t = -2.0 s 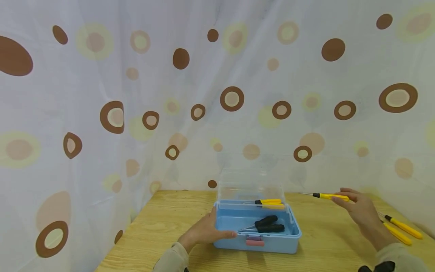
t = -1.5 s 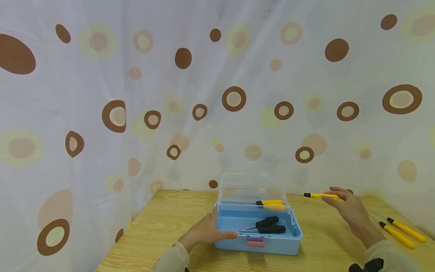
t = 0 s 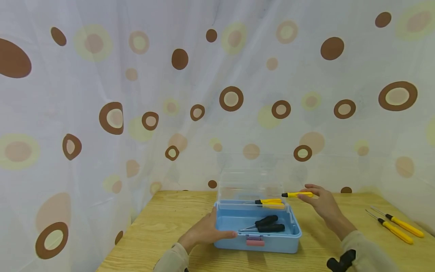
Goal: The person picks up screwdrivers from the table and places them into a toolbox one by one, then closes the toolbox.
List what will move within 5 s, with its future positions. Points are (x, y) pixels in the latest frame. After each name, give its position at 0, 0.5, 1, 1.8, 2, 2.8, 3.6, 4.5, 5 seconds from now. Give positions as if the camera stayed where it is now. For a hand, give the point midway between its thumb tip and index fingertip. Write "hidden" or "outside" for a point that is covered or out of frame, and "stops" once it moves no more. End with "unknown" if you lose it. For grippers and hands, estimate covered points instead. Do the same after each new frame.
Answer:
small yellow screwdriver: (290, 195) (282, 194) (278, 194) (268, 194) (267, 194) (260, 195) (261, 190) stops
right hand: (300, 191) (293, 190) (288, 189) (279, 190) (277, 190) (274, 190) (284, 187) (296, 188) (301, 189)

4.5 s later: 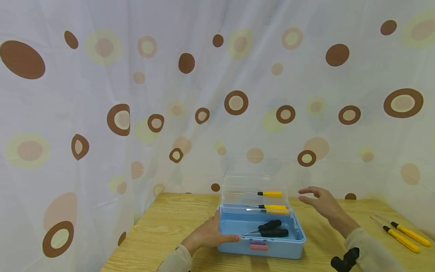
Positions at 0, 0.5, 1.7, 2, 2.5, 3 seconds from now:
right hand: (300, 193) (305, 193) (324, 195) (329, 196) (338, 199) (342, 200)

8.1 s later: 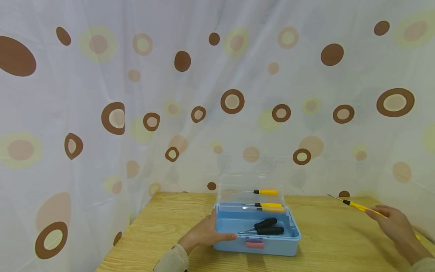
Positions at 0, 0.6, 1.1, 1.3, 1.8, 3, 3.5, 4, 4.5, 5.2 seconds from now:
yellow screwdriver with black collar: (353, 206) (338, 202) (325, 201) (320, 200) (306, 199) (285, 196) (280, 197) (273, 198) (269, 197) (264, 201)
right hand: (367, 204) (352, 200) (339, 198) (333, 196) (319, 197) (298, 194) (293, 195) (286, 194) (281, 193) (277, 194)

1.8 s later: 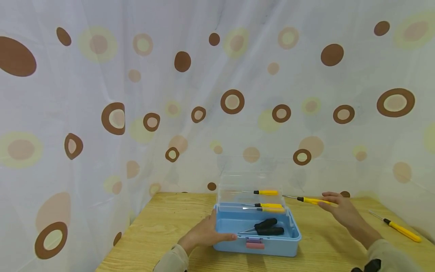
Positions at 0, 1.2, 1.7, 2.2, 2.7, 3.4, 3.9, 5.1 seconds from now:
yellow screwdriver with black collar: (307, 199) (286, 197) (281, 198) (274, 198) (269, 198) (264, 201) (262, 196) (262, 195)
right hand: (319, 197) (298, 195) (293, 196) (286, 194) (281, 194) (277, 194) (280, 193) (301, 192)

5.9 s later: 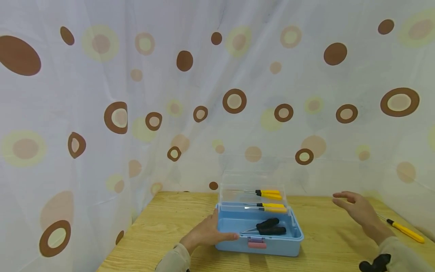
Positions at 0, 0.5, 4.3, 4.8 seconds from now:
right hand: (333, 193) (349, 197) unknown

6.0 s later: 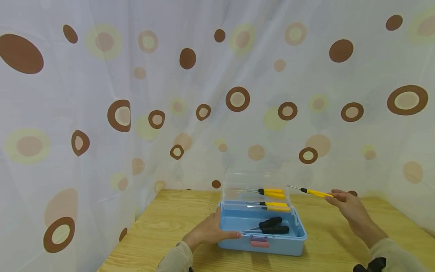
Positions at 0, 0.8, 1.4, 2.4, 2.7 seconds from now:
yellow screwdriver with black collar: (310, 191) (295, 194) (291, 194) (284, 196) (280, 197)
right hand: (327, 191) (311, 194) (307, 193) (300, 194) (297, 194)

